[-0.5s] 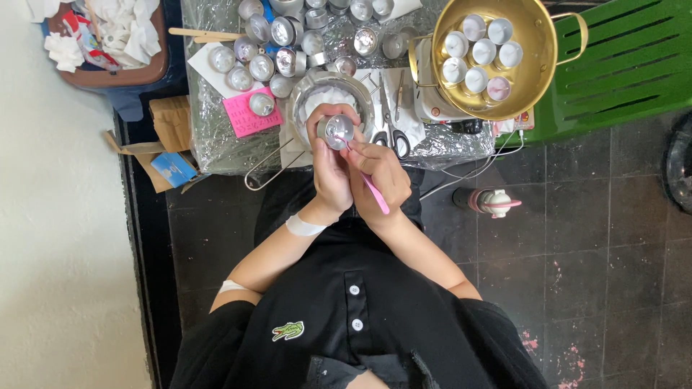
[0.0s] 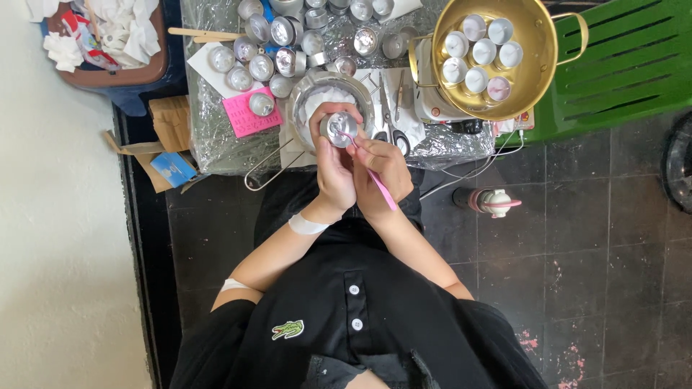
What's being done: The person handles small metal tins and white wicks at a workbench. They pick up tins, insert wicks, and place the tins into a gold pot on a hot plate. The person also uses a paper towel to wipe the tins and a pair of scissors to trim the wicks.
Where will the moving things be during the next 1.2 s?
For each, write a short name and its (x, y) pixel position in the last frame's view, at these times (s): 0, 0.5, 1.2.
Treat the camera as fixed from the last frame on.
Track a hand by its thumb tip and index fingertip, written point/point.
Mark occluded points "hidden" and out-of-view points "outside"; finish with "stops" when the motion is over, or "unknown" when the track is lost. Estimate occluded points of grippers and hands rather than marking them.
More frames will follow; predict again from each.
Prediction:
pink tweezers: (372, 175) (372, 165) (394, 166)
right hand: (350, 141)/(361, 151) (350, 134)/(363, 145) (366, 140)/(382, 145)

